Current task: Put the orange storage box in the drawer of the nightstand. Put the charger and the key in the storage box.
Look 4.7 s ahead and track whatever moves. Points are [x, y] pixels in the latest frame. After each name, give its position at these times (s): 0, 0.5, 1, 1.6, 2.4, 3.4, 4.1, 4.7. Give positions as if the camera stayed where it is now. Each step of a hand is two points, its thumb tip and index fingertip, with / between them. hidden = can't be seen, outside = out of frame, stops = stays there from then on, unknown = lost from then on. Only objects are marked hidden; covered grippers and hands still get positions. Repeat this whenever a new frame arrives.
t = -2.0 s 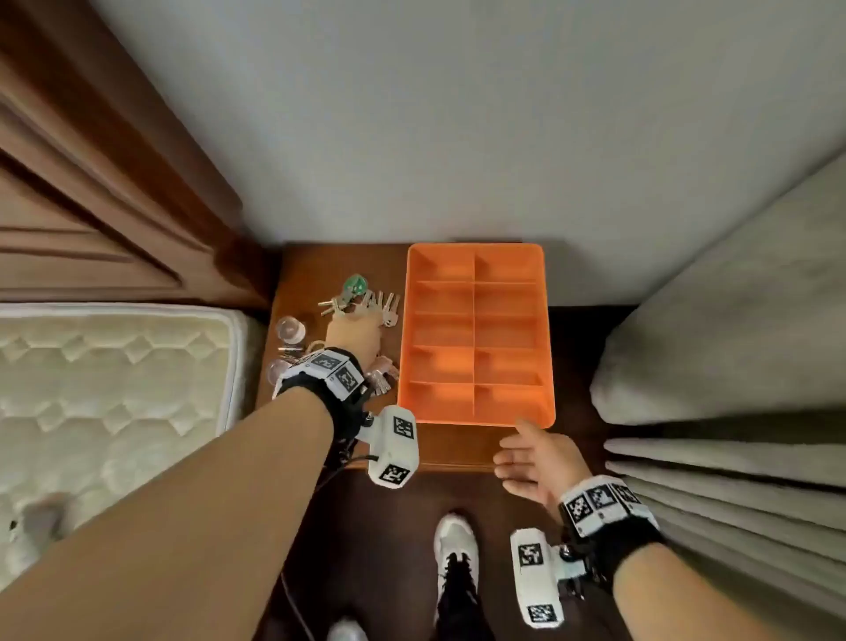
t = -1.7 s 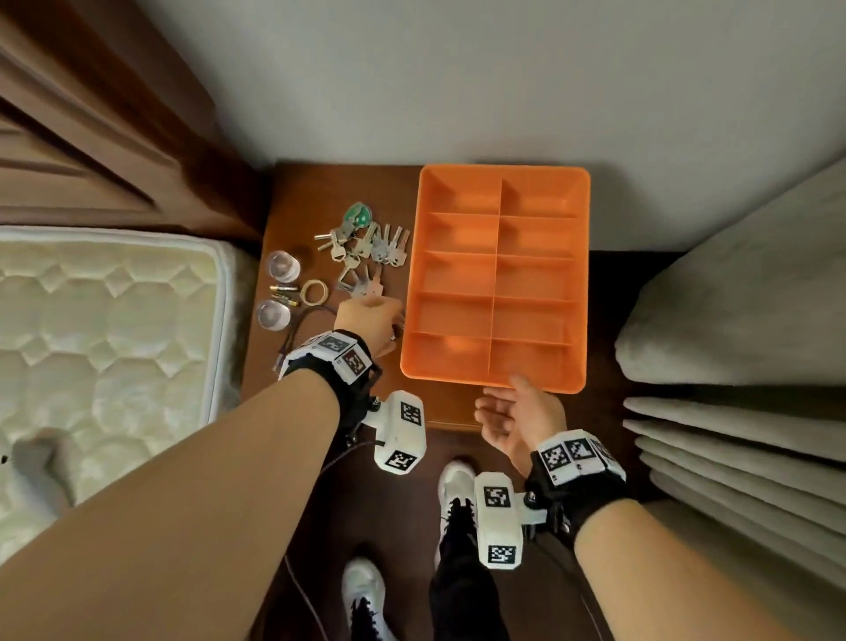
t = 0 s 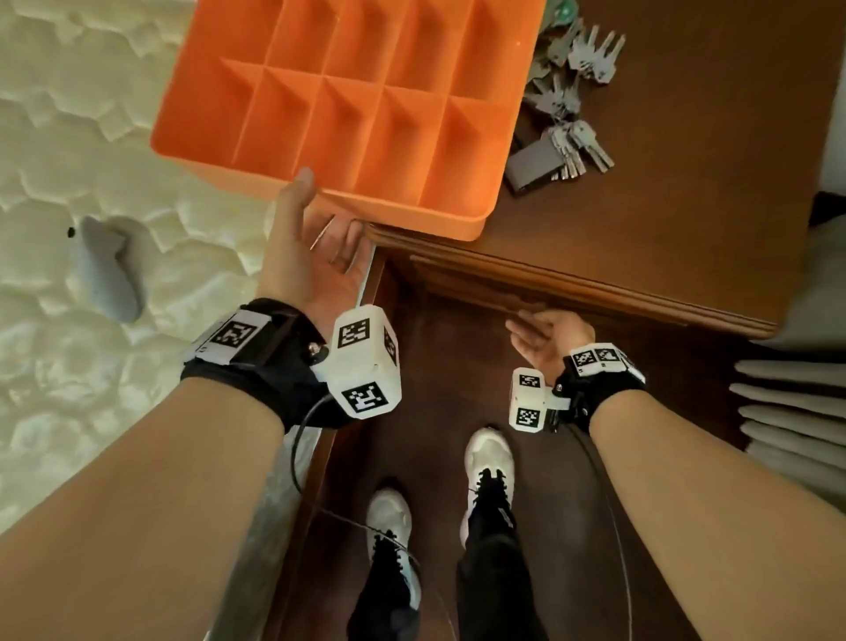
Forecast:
orange compartment storage box: [350, 86] [339, 103] [390, 204] [467, 387] [535, 354] [508, 335] [512, 320] [502, 322]
wooden nightstand drawer: [542, 301] [534, 321] [518, 364] [511, 380] stops
left hand: [318, 174]/[349, 203] [304, 182]/[335, 210] [334, 271]/[359, 272] [396, 448]/[397, 433] [538, 370]/[522, 405] [406, 308]/[404, 314] [411, 313]/[411, 308] [442, 154]/[428, 164]
right hand: [534, 325]/[531, 314] [501, 371]/[496, 351] [532, 401]/[508, 424] [618, 556]/[595, 580] [664, 412]/[654, 417] [600, 391]/[607, 383] [616, 374]/[620, 380] [528, 156]/[563, 152]

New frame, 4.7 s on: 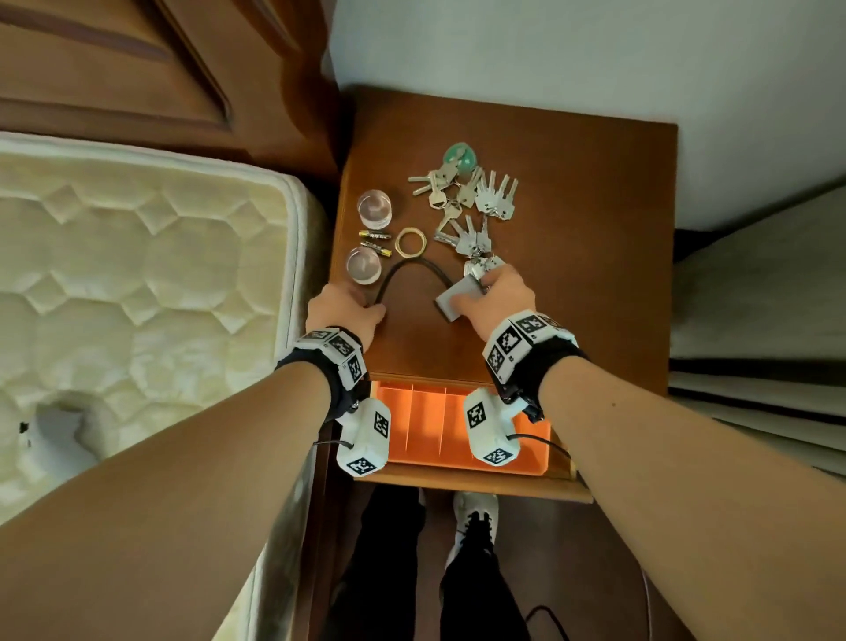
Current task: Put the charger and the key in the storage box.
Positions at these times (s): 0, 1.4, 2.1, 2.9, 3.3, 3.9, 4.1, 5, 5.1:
gray charger with black cable: [456, 299] [401, 265] [405, 293] [386, 455] [397, 433] [393, 430] [394, 425] [396, 433] [394, 434]
large bunch of silver keys: [473, 250] [478, 262] [478, 290] [503, 483] [479, 473] [423, 402] [428, 409] hidden hidden
left hand: [384, 302]/[374, 308] [393, 241]/[396, 253] [391, 282]/[390, 275] [379, 442]/[377, 444] [388, 417]/[373, 416] [386, 415]/[375, 413] [382, 417]/[375, 413] [387, 435]/[375, 422] [385, 433]/[376, 422]
right hand: [457, 296]/[484, 282] [494, 255]/[500, 251] [493, 289]/[498, 298] [507, 455]/[496, 460] [468, 458]/[468, 457] [412, 420]/[429, 395] [420, 420]/[426, 408] [397, 433]/[415, 419] [397, 432]/[415, 413]

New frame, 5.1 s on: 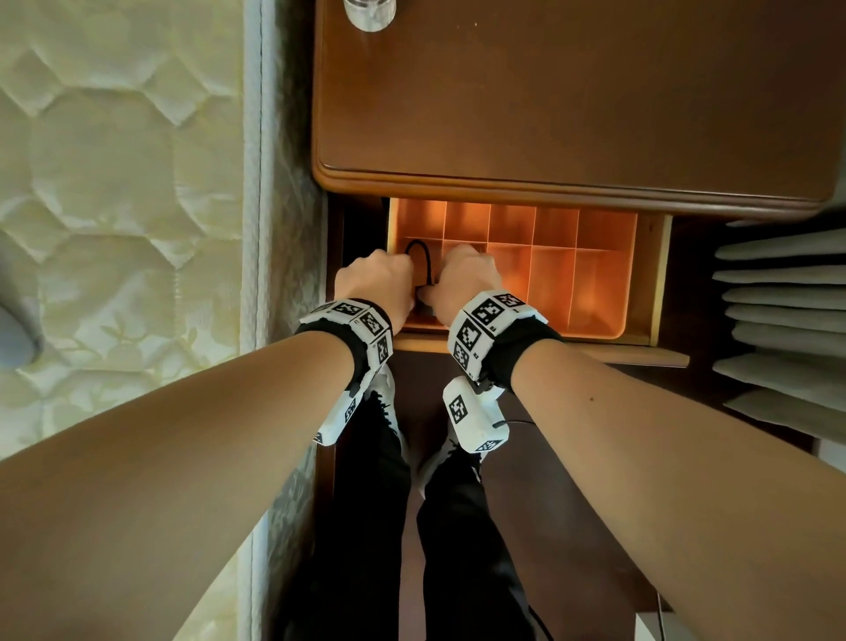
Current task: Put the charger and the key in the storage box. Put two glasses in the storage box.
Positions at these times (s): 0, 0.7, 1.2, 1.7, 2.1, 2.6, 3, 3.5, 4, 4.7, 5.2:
large bunch of silver keys: hidden hidden hidden [471, 257] [442, 280] [456, 277] [463, 280] stops
small clear glass: [370, 12] [370, 12] [370, 12] [370, 12] [370, 12] [370, 12] [370, 12] outside outside [472, 125] [413, 244]
small clear glass: outside outside outside outside outside outside outside outside outside [583, 23] [572, 255]
left hand: [410, 292]/[397, 281] [418, 249]/[379, 228] [416, 245]/[372, 223] [418, 255]/[380, 241] [425, 288]/[365, 265] [421, 263]/[359, 257] [334, 98]/[307, 121] [404, 9]/outside outside [527, 123]/[478, 95] [445, 255]/[423, 236]
right hand: [426, 289]/[447, 269] [423, 294]/[435, 275] [418, 300]/[439, 274] [434, 300]/[439, 283] [444, 307]/[463, 270] [466, 284]/[467, 286] [548, 150]/[534, 159] [495, 4]/[485, 4] outside [543, 12]/[566, 15] [543, 248]/[557, 240]

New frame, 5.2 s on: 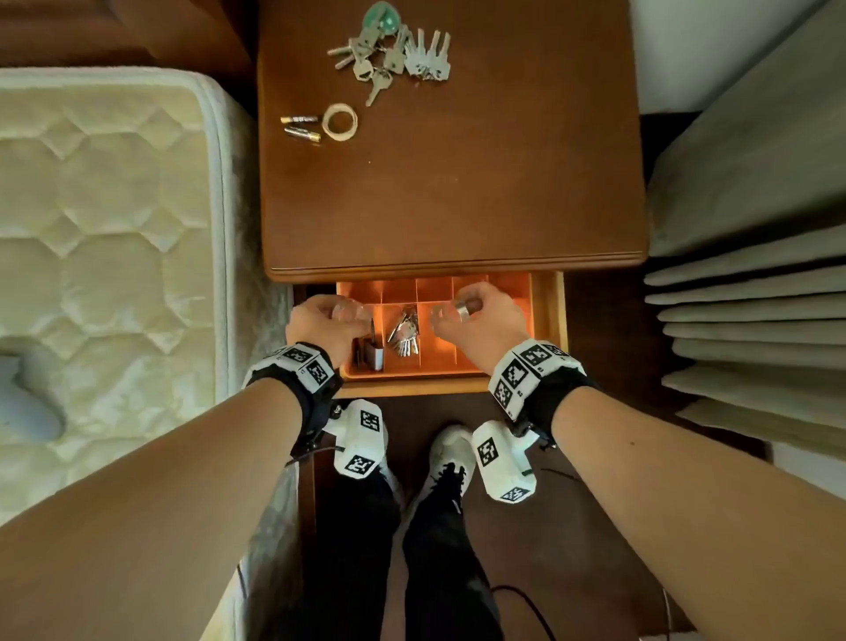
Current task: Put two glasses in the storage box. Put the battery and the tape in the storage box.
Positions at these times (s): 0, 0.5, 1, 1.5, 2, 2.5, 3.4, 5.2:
small clear glass: [349, 313] [361, 290] [355, 288] [358, 288] [362, 289] hidden hidden hidden
small clear glass: [464, 311] [412, 285] [403, 284] [404, 283] [391, 286] hidden hidden hidden
pair of black and gold batteries: [301, 127] [301, 127] [301, 127] [301, 127] [301, 127] [301, 127] [320, 136] hidden
left hand: [372, 320]/[355, 306] [381, 286]/[363, 297] [373, 287]/[349, 288] [374, 298]/[356, 282] [355, 274]/[353, 295] [305, 143]/[290, 123] [317, 130]/[309, 119] unknown
right hand: [436, 310]/[452, 300] [390, 283]/[412, 284] [381, 280]/[401, 290] [396, 286]/[419, 279] [430, 294]/[425, 300] [427, 170]/[418, 175] [339, 135]/[339, 130] [461, 277]/[464, 279]

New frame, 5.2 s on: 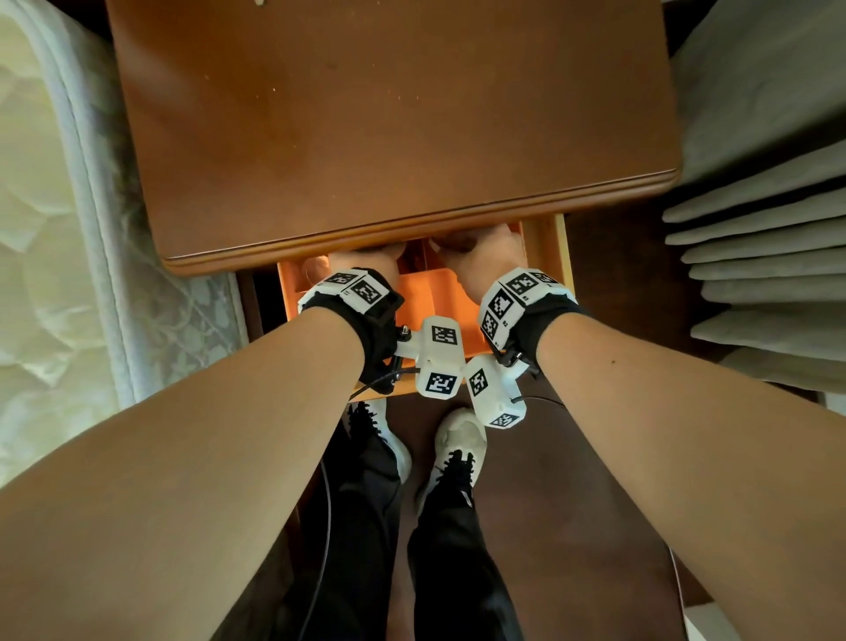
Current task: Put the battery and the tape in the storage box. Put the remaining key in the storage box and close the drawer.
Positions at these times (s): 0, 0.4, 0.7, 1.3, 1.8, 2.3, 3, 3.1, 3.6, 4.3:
right hand: [430, 242]/[436, 244] [479, 256]/[469, 246] [512, 234]/[503, 245] [428, 39]/[426, 52] outside outside outside outside outside outside

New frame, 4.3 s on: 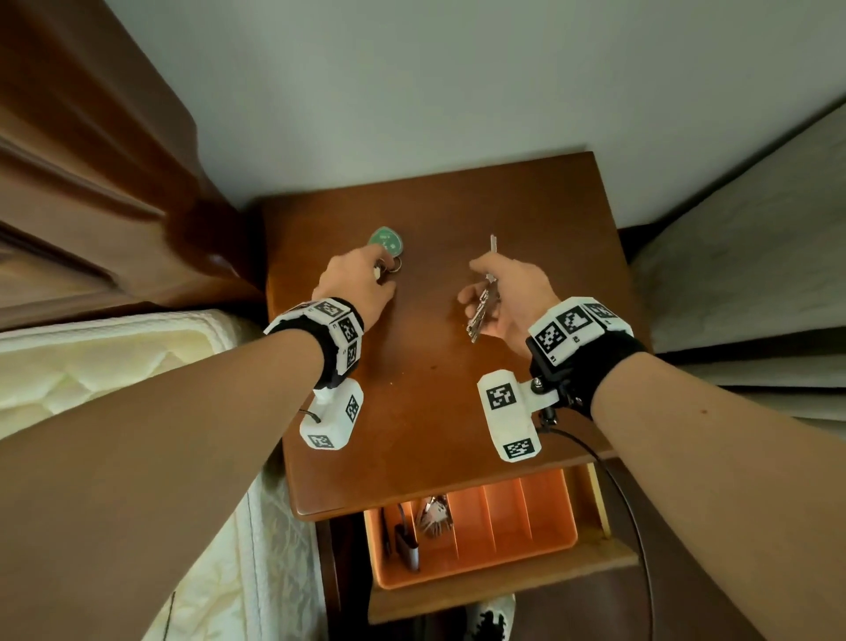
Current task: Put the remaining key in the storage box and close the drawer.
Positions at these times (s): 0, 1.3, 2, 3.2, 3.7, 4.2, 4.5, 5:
wooden nightstand drawer: [497, 564] [497, 564] [497, 564] [497, 564] [497, 564] [500, 551] [499, 541] [482, 474]
bunch of brassy keys: [381, 271] [453, 523] [456, 496] [562, 511] [551, 520] [551, 520] [551, 520] hidden
small bunch of silver keys: [484, 301] [585, 534] [508, 520] hidden [513, 527] [513, 527] [513, 527] hidden
green heart-shaped key fob: [386, 242] [474, 552] hidden hidden [484, 552] [484, 552] [484, 552] hidden
left hand: [392, 277]/[391, 262] [471, 519]/[464, 518] [477, 495]/[466, 487] [549, 490]/[548, 485] unknown
right hand: [470, 269]/[471, 271] [577, 550]/[561, 533] [520, 512]/[525, 487] [630, 526]/[624, 521] unknown

